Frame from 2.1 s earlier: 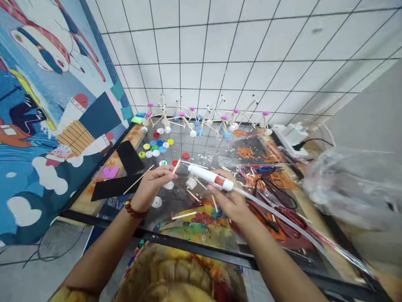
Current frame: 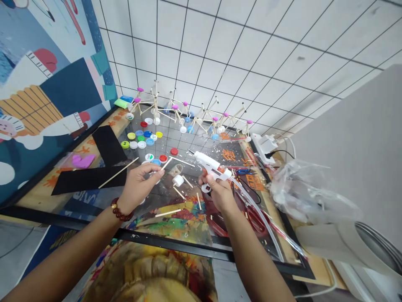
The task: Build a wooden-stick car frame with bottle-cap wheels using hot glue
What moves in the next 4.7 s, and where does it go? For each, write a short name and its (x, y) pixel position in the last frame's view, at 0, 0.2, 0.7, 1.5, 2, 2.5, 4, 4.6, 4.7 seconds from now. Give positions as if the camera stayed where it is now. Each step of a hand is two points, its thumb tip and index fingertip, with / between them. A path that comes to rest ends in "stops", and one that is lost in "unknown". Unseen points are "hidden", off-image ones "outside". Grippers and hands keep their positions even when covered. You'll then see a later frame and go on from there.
white hot glue gun: (212, 166) (208, 167) (213, 167) (210, 167) (211, 163) (214, 160) (210, 164) (204, 159) (207, 161)
wooden stick with white cap wheel: (166, 164) (166, 160) (169, 151) (167, 172) (166, 180) stops
long translucent glue stick: (261, 211) (258, 211) (261, 211) (250, 221) (261, 216) (268, 211) (275, 209) stops
left hand: (165, 171)/(164, 175) (165, 167)/(164, 171) (171, 156)/(170, 159) (163, 175)/(162, 180) (213, 174)/(213, 166) (220, 167)/(215, 167) (216, 166)/(214, 173) (210, 161)/(208, 167) (213, 164)/(211, 172)
right hand: (207, 174)/(201, 177) (205, 177)/(196, 175) (208, 175)/(201, 173) (201, 177)/(200, 174) (204, 173)/(200, 165) (231, 201)/(225, 193) (234, 175)/(228, 174) stops

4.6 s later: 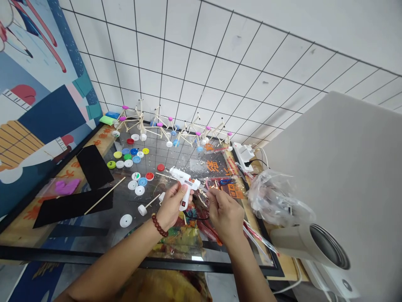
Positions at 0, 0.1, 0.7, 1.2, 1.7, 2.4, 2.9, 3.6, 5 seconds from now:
white hot glue gun: (185, 180) (187, 182) (187, 181) (189, 184) (190, 180) (199, 177) (195, 181) (193, 186) (193, 186)
wooden stick with white cap wheel: (149, 205) (149, 205) (149, 205) (149, 205) (149, 205) (149, 205) (149, 205) (154, 183) (156, 182)
long translucent glue stick: (243, 222) (243, 225) (242, 220) (247, 224) (249, 215) (245, 198) (241, 203) (251, 220) (244, 214)
left hand: (189, 184)/(189, 187) (191, 187)/(192, 192) (196, 190)/(188, 183) (195, 194)/(192, 192) (192, 188)/(190, 187) (145, 198)/(146, 197) (141, 221)/(136, 204) (154, 193)/(151, 185) (156, 191)/(155, 184)
right hand: (211, 195)/(208, 193) (212, 194)/(208, 194) (208, 195)/(207, 191) (213, 195)/(209, 194) (208, 207)/(209, 202) (200, 183)/(192, 183) (192, 188)/(185, 189) (191, 194)/(186, 193) (190, 194)/(186, 193)

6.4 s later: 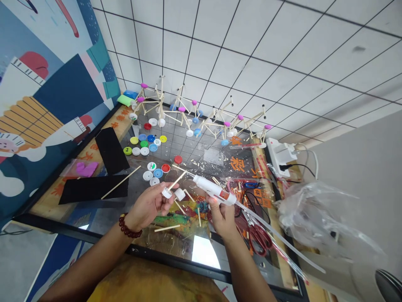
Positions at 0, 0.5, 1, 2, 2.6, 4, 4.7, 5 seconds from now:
white hot glue gun: (214, 190) (217, 192) (213, 192) (213, 168) (210, 161) (213, 159) stops
wooden stick with white cap wheel: (174, 184) (173, 182) (176, 185) (161, 179) (162, 180) (191, 207) (217, 195) (213, 196)
long translucent glue stick: (281, 237) (283, 243) (286, 245) (276, 215) (272, 210) (278, 200) stops
left hand: (166, 183)/(178, 187) (172, 194)/(174, 185) (173, 199)/(176, 187) (166, 192)/(162, 182) (167, 192)/(163, 183) (192, 218)/(191, 195) (142, 185)/(143, 183) (142, 222)/(146, 200)
right hand: (209, 198)/(205, 196) (211, 200)/(208, 200) (209, 199)/(206, 199) (211, 177)/(212, 174) (210, 173)/(212, 165) (192, 218)/(192, 205) (214, 204)/(216, 194) (210, 206)/(213, 196)

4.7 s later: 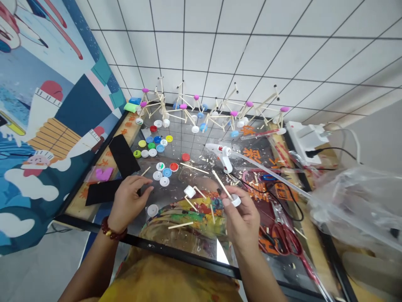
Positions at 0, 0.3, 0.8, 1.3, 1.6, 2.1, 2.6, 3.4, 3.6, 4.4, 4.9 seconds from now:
wooden stick with white cap wheel: (226, 190) (221, 191) (224, 190) (215, 192) (211, 195) (210, 196) (209, 195) (211, 197) (214, 195) (201, 208) (201, 207)
white bottle cap: (153, 211) (153, 211) (153, 211) (153, 211) (153, 211) (157, 203) (176, 192) (161, 189) (166, 181) (182, 194) (183, 195)
left hand: (151, 185)/(152, 183) (155, 219)/(157, 199) (130, 185)/(127, 186) (128, 186)/(127, 190) (151, 203)/(151, 189) (162, 204)/(163, 201) (172, 188)/(179, 184) (159, 186)/(163, 182) (163, 182)/(167, 175) (184, 205)/(183, 189) (185, 206)/(183, 186)
right hand: (224, 199)/(226, 189) (219, 201)/(221, 190) (222, 201)/(224, 191) (214, 202)/(214, 194) (210, 204)/(210, 195) (209, 205)/(208, 197) (207, 206)/(208, 196) (210, 205)/(211, 196) (213, 202)/(214, 195) (200, 214)/(198, 207) (200, 212)/(197, 206)

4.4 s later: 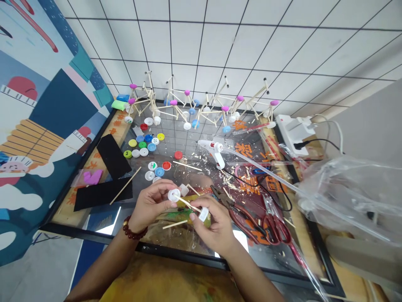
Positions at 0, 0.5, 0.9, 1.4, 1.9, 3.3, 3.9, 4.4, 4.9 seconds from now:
wooden stick with white cap wheel: (193, 208) (193, 207) (194, 208) (194, 210) (195, 211) (190, 211) (182, 228) (189, 224) (189, 224)
white bottle cap: (174, 195) (175, 196) (176, 198) (177, 198) (177, 201) (155, 186) (148, 186) (148, 187) (168, 178)
long translucent glue stick: (290, 186) (290, 186) (290, 186) (290, 186) (290, 186) (290, 186) (290, 186) (290, 186) (283, 178)
left hand: (177, 205)/(175, 190) (177, 206)/(175, 187) (179, 207)/(177, 189) (178, 207)/(177, 192) (179, 210)/(179, 194) (155, 192)/(153, 179) (146, 190)/(147, 179) (145, 190)/(147, 178) (166, 180)/(167, 169)
right hand: (193, 213)/(191, 207) (193, 212)/(190, 206) (195, 209)/(190, 209) (195, 211)/(190, 211) (195, 211)/(191, 212) (190, 210)/(186, 212) (187, 230)/(184, 231) (212, 208)/(213, 203) (210, 154)/(212, 151)

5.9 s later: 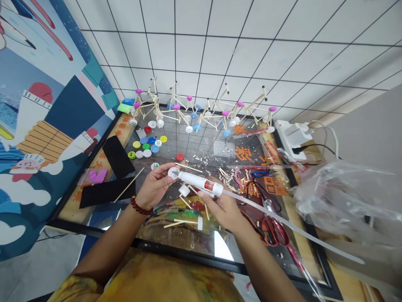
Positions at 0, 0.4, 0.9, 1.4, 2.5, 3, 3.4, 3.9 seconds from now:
white hot glue gun: (201, 183) (199, 184) (198, 185) (196, 186) (213, 164) (190, 184) (188, 185) (211, 168)
white bottle cap: (173, 173) (173, 175) (172, 176) (171, 177) (157, 171) (162, 174) (163, 175) (160, 170)
long translucent glue stick: (294, 227) (292, 230) (289, 232) (287, 228) (304, 230) (298, 243) (291, 238) (290, 218)
left hand: (174, 178)/(174, 165) (175, 182)/(172, 166) (175, 183)/(171, 167) (175, 186)/(172, 170) (156, 176)/(155, 157) (162, 179)/(160, 158) (164, 182)/(162, 159) (158, 175)/(156, 156)
right hand: (201, 192)/(199, 191) (199, 194)/(197, 193) (198, 193)/(193, 189) (196, 194)/(193, 190) (211, 173)/(210, 168) (194, 192)/(188, 184) (190, 193)/(186, 186) (209, 178)/(206, 171)

